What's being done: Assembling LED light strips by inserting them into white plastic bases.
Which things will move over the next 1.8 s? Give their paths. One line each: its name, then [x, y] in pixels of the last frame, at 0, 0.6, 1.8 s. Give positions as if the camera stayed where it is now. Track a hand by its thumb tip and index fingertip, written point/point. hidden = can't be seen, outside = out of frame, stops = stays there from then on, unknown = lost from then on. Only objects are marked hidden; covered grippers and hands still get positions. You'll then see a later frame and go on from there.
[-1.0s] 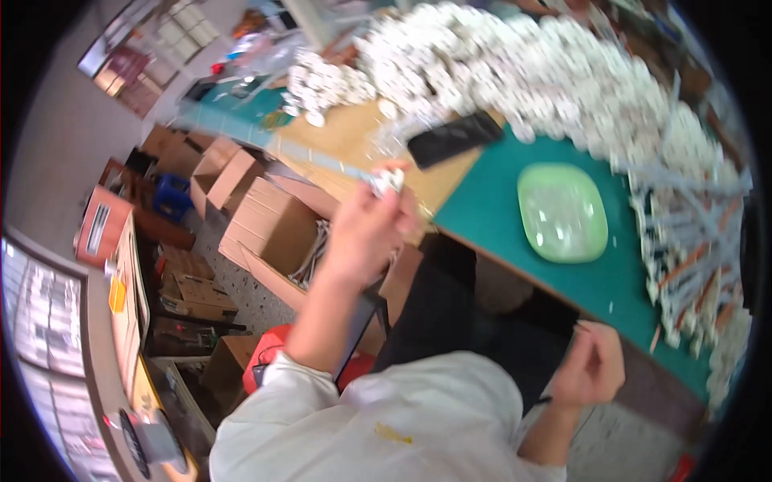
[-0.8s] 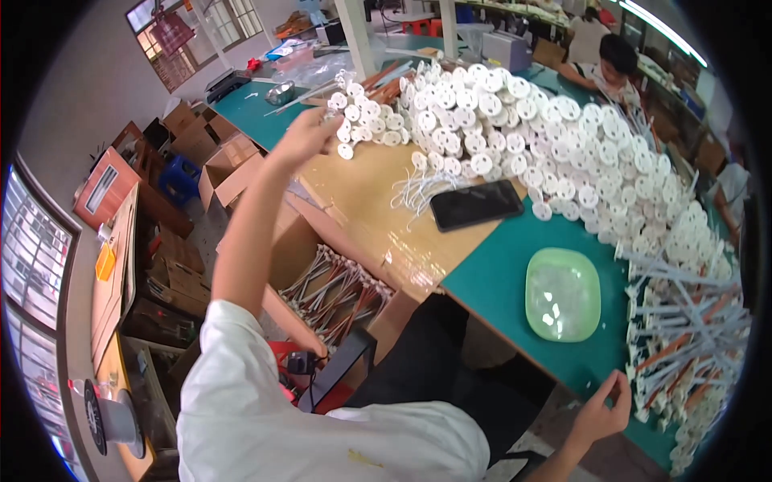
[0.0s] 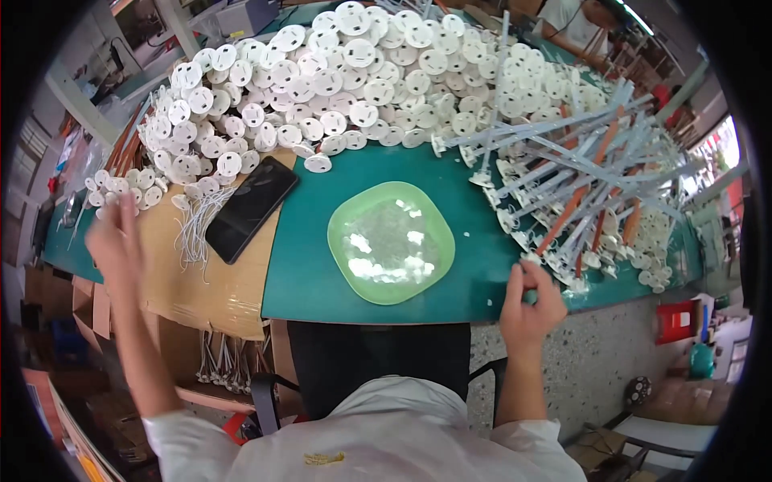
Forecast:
left hand: [132, 196]/[127, 208] [382, 327]/[384, 319] [364, 381]/[413, 398]
right hand: [518, 266]/[523, 262] [458, 228]/[452, 210] [413, 409]/[414, 404]

